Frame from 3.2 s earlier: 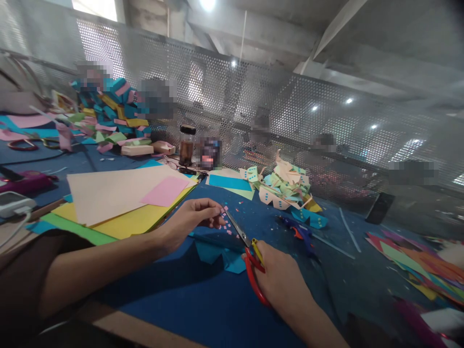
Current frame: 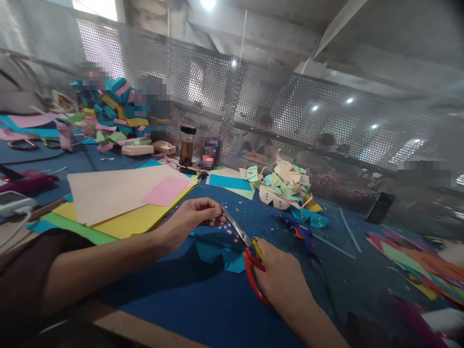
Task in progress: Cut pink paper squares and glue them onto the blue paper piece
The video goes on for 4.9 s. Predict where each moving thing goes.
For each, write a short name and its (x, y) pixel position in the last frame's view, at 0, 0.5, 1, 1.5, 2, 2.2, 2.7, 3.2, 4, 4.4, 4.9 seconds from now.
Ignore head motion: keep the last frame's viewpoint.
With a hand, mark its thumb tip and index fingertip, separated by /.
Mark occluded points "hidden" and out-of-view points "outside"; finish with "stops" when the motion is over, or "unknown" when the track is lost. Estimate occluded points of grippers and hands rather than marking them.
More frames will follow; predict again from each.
scissors with red and yellow handles: (249, 248) (254, 244) (252, 246) (256, 241) (258, 218) (250, 212) (243, 211) (249, 216) stops
blue paper piece with flaps and long thin edge: (221, 253) (221, 253) (221, 253) (221, 253) (221, 253) (221, 253) (221, 253) (228, 257) (230, 245) (233, 221) (238, 234)
left hand: (224, 209)/(221, 216) (224, 208)/(224, 215) (222, 208)/(225, 211) (223, 211)/(218, 218) (223, 215)/(224, 218) (229, 235)/(228, 238) (226, 249)/(229, 247) (218, 242)/(226, 246) (220, 230)/(226, 232) (223, 215)/(224, 213) (225, 223)/(230, 223)
right hand: (251, 254)/(257, 259) (253, 249)/(259, 254) (256, 251)/(258, 254) (258, 247)/(263, 248) (260, 222)/(266, 219) (254, 216)/(257, 211) (249, 213)/(250, 211) (242, 252)/(241, 248) (247, 230)/(246, 231) (267, 205)/(272, 197) (247, 217)/(257, 233)

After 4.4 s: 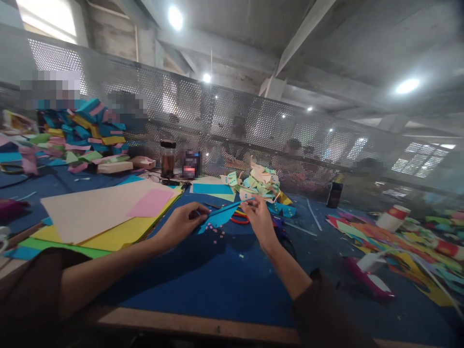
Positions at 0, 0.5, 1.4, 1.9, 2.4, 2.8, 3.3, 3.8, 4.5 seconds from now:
blue paper piece with flaps and long thin edge: (217, 217) (221, 226) (222, 227) (218, 225) (216, 219) (215, 220) (214, 220) (212, 233) (211, 244)
left hand: (208, 215)/(209, 214) (210, 221)/(215, 222) (214, 225)/(218, 224) (218, 227)/(218, 227) (217, 215)/(220, 226) (222, 232)/(218, 237) (211, 205)/(219, 227) (218, 227)/(212, 230) (224, 227)/(219, 232)
right hand: (244, 202)/(248, 196) (228, 214)/(238, 226) (234, 209)/(228, 211) (228, 217)/(226, 215) (229, 213)/(231, 221) (228, 213)/(230, 223) (233, 212)/(233, 222) (241, 205)/(225, 212) (228, 217)/(224, 219)

